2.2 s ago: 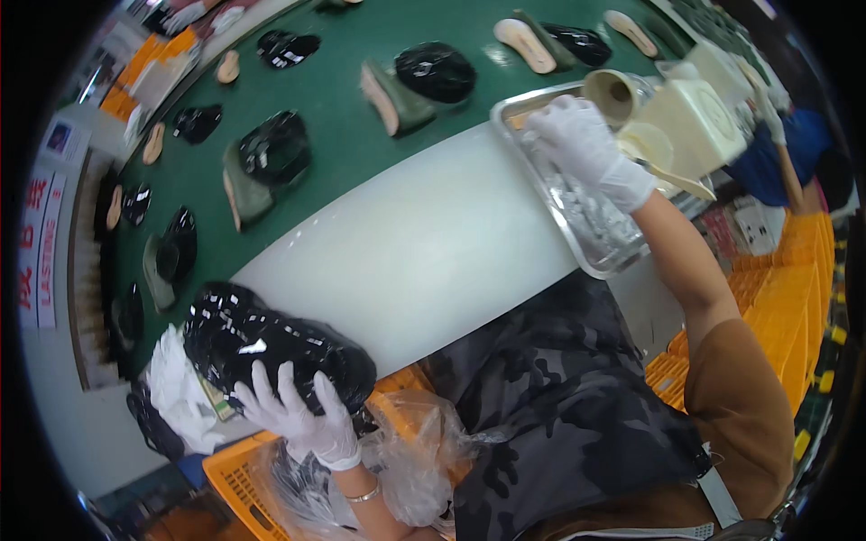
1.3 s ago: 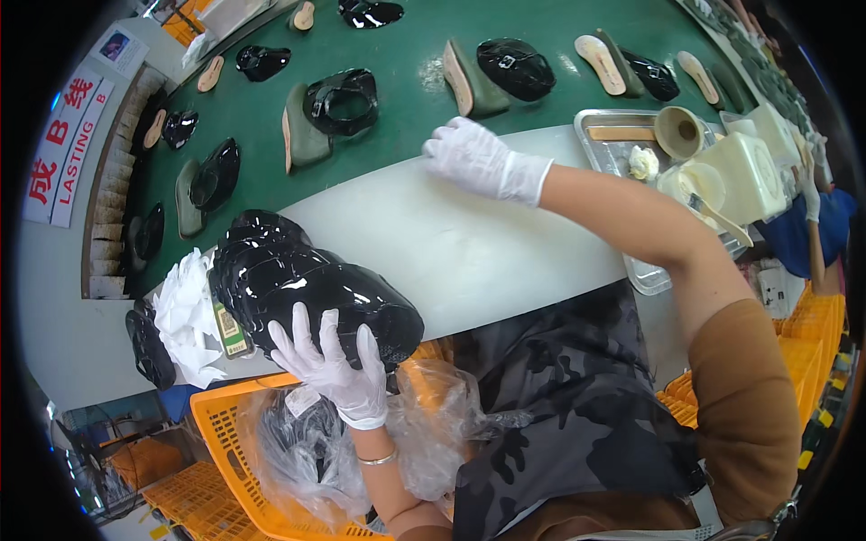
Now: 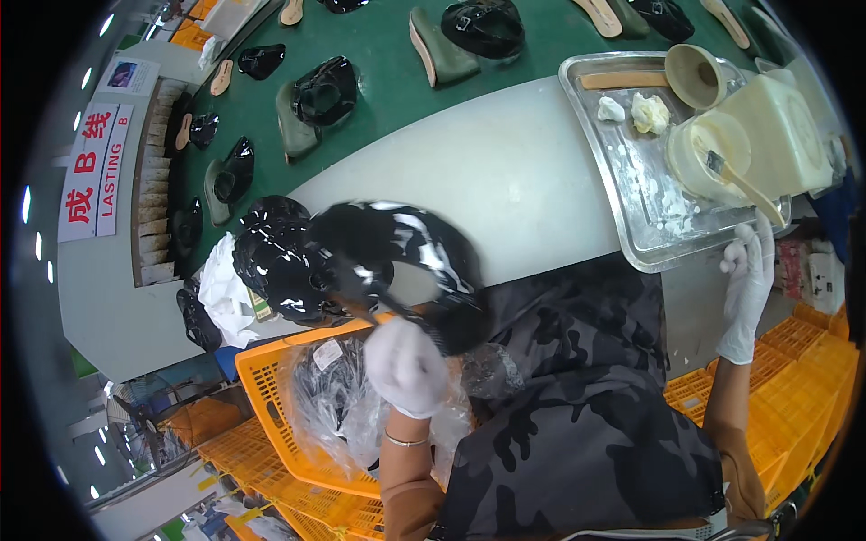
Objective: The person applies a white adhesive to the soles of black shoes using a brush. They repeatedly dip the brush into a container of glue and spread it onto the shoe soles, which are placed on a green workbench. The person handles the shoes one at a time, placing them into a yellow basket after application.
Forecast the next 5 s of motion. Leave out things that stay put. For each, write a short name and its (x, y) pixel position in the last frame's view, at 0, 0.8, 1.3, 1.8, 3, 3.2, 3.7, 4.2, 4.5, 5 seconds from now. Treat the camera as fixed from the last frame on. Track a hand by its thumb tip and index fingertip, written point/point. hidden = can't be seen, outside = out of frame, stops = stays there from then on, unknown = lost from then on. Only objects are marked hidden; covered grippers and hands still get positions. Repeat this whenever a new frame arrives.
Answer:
wooden-handled glue brush: (743, 185) (742, 178) (761, 189) (742, 184) (758, 184) (754, 209) (756, 192) (759, 189) (760, 175) (751, 206)
glossy black shoe upper: (399, 270) (490, 215) (553, 198) (658, 278) (627, 208) (647, 201) (609, 186) (630, 181) (661, 171) (647, 190)
left hand: (415, 332)/(414, 325) (434, 238)/(449, 188) (508, 202)/(516, 163) (612, 239)/(635, 234) (577, 224)/(587, 177) (603, 236)/(598, 174) (586, 230)/(553, 166) (602, 222)/(592, 170) (624, 197)/(617, 142) (615, 185)/(601, 140)
right hand: (752, 233)/(752, 213) (732, 188)/(740, 169) (765, 189)/(760, 175) (758, 190)/(752, 162) (772, 183)/(762, 163) (772, 204)/(755, 186) (774, 178)/(761, 160) (768, 171)/(765, 158) (764, 166)/(772, 152) (753, 188)/(760, 163)

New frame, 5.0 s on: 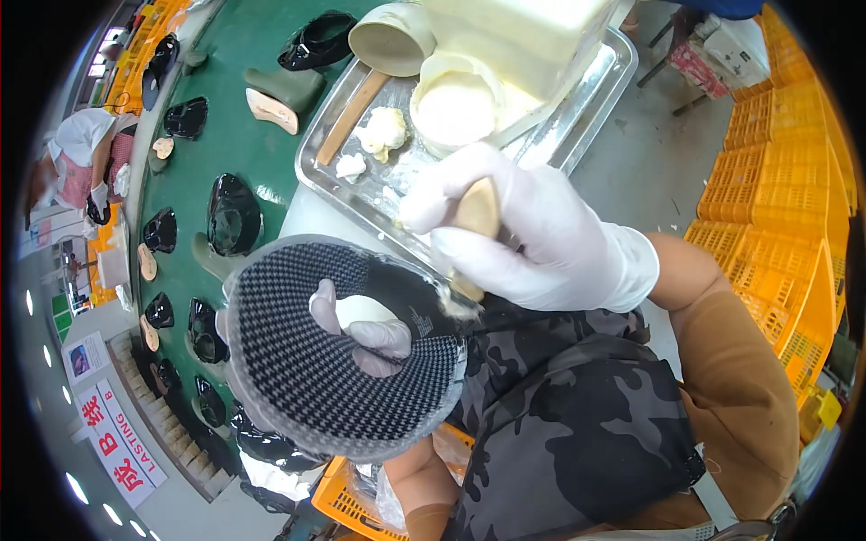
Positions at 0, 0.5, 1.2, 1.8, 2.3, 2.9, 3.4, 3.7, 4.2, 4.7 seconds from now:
wooden-handled glue brush: (470, 246) (503, 230) (542, 97) (552, 113) (552, 113) (552, 113) (552, 113) (552, 113) (552, 113) (542, 123)
glossy black shoe upper: (345, 345) (350, 368) (342, 272) (360, 260) (349, 83) outside outside outside stops
glossy black shoe upper: (277, 446) (277, 446) (277, 446) (277, 446) (277, 446) (277, 446) (277, 446) (277, 446) (277, 446) (263, 467)
left hand: (351, 323)/(317, 299) (384, 299)/(373, 337) (366, 292)/(308, 273) (398, 277)/(342, 260) (371, 233)/(332, 207) (332, 192)/(316, 185) (339, 194)/(322, 187) (328, 192)/(307, 181) (318, 415)/(292, 421) (333, 419)/(307, 424)
right hand: (445, 237)/(425, 203) (492, 233)/(502, 193) (582, 80)/(589, 54) (572, 199)/(555, 200) (495, 47)/(480, 79) outside outside outside (518, 314)/(492, 299) (565, 145)/(555, 109)

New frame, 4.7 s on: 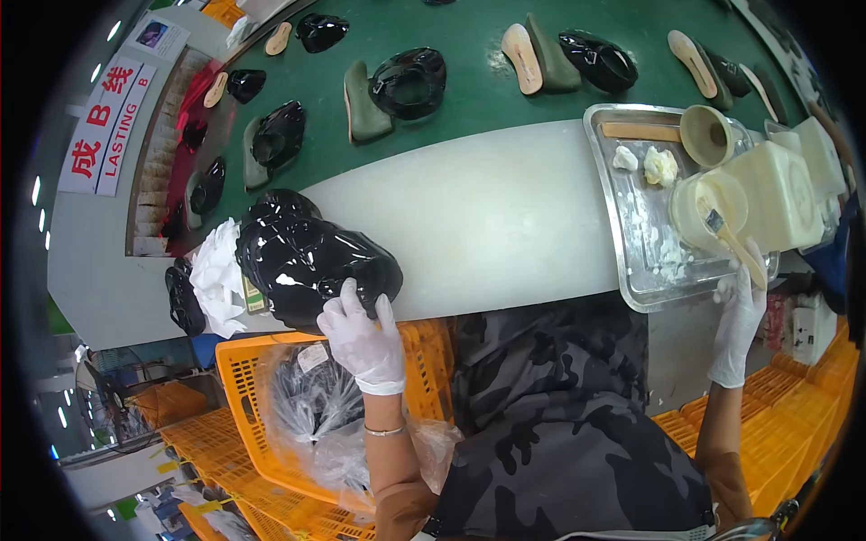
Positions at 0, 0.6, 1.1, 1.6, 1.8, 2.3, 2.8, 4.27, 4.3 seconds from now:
wooden-handled glue brush: (732, 242) (735, 248) (723, 220) (753, 238) (762, 239) (740, 257) (751, 243) (757, 256) (760, 252)
glossy black shoe upper: (327, 273) (337, 285) (396, 253) (576, 275) (605, 297) (596, 294) (591, 296) (615, 259) (616, 257)
left hand: (379, 300)/(350, 281) (339, 337)/(332, 319) (423, 262)/(411, 262) (587, 283)/(588, 272) (615, 298)/(618, 296) (615, 296)/(611, 291) (609, 297)/(608, 288) (629, 293)/(639, 240) (631, 294)/(641, 239)
right hand: (745, 265)/(747, 243) (740, 261)/(742, 239) (726, 229)/(732, 215) (777, 240)/(773, 217) (769, 240)/(778, 212) (737, 257)/(753, 233) (754, 247)/(768, 231) (779, 250)/(781, 234) (783, 248)/(785, 232)

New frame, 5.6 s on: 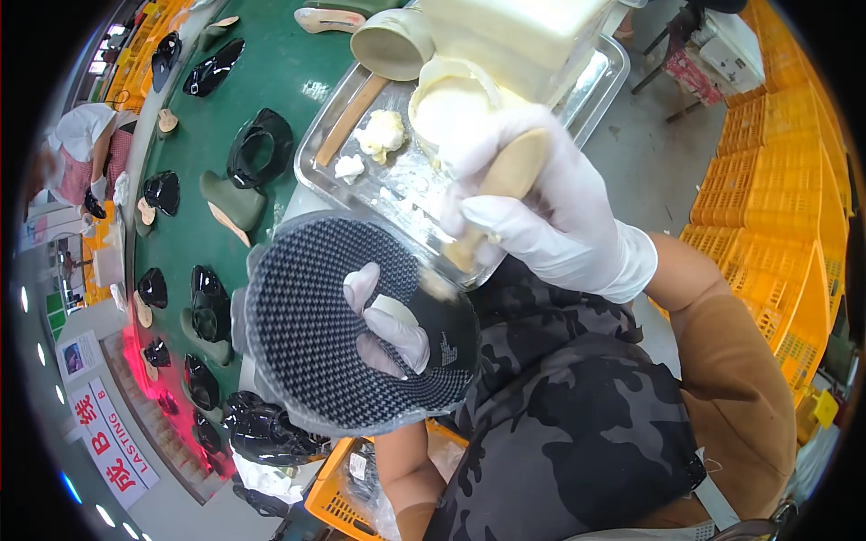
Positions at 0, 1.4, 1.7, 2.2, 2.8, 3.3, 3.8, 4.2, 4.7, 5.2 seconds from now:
wooden-handled glue brush: (487, 210) (542, 272) (493, 227) (538, 87) (544, 97) stops
glossy black shoe upper: (360, 325) (353, 395) (349, 377) (348, 275) (371, 254) (368, 281) outside outside outside outside
left hand: (379, 303)/(363, 271) (377, 375)/(316, 345) (374, 349)/(332, 302) (376, 301)/(328, 273) (405, 283)/(370, 263) (421, 282)/(372, 251) (329, 191)/(308, 180) (337, 198)/(314, 184) (337, 204)/(317, 189) (339, 186)/(319, 176)
right hand: (464, 203)/(461, 163) (535, 290)/(539, 246) (477, 252)/(486, 207) (574, 93)/(566, 74) (639, 139)/(641, 114) (493, 243)/(466, 282) outside outside outside outside

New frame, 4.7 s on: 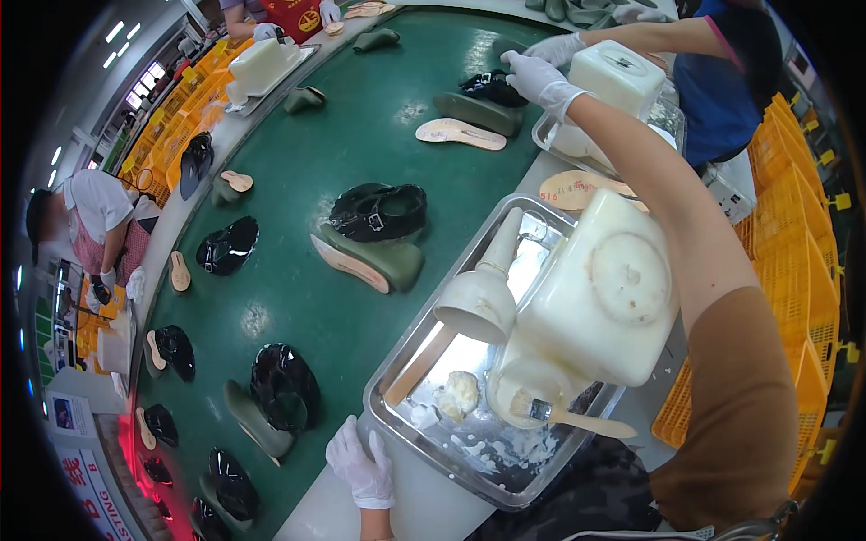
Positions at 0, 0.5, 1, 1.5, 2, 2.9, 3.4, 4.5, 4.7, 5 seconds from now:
wooden-handled glue brush: (575, 419) (575, 419) (575, 419) (575, 419) (575, 419) (575, 419) (575, 419) (599, 452) (617, 455) (604, 458)
glossy black shoe upper: (492, 89) (493, 109) stops
left hand: (371, 437)/(351, 419) (372, 419)/(351, 406) (360, 413)/(338, 402) (365, 407)/(339, 393) (371, 408)/(344, 396) (376, 410)/(349, 398) (370, 413)/(342, 398) stops
right hand: (508, 78)/(508, 70) (556, 172)/(539, 150) outside unknown

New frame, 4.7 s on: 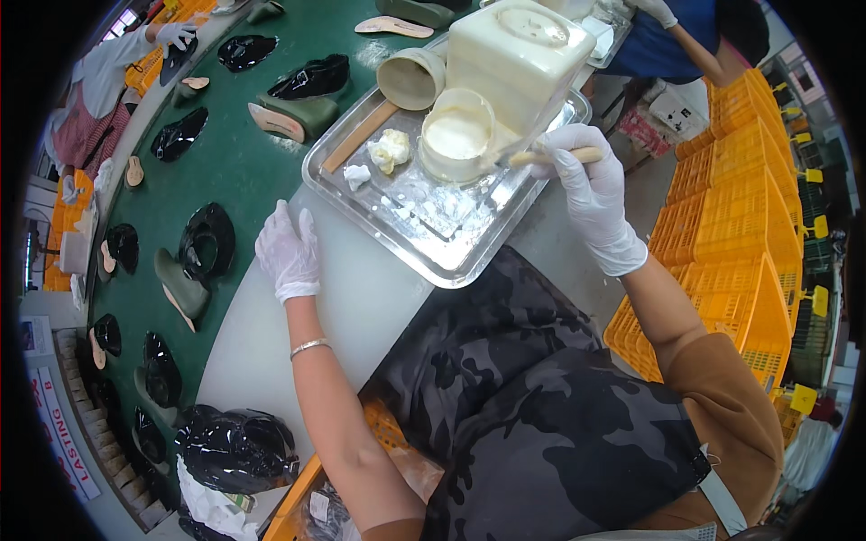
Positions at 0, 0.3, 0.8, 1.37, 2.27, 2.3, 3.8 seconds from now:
wooden-handled glue brush: (548, 157) (528, 130) (510, 187) (528, 200) (526, 220) (525, 216) (515, 226)
right hand: (556, 151)/(548, 144) (576, 120)/(555, 109) (520, 210)/(512, 200) (566, 154)/(546, 160) (555, 164)/(536, 171) (558, 162)/(538, 169) (536, 174)/(516, 186)

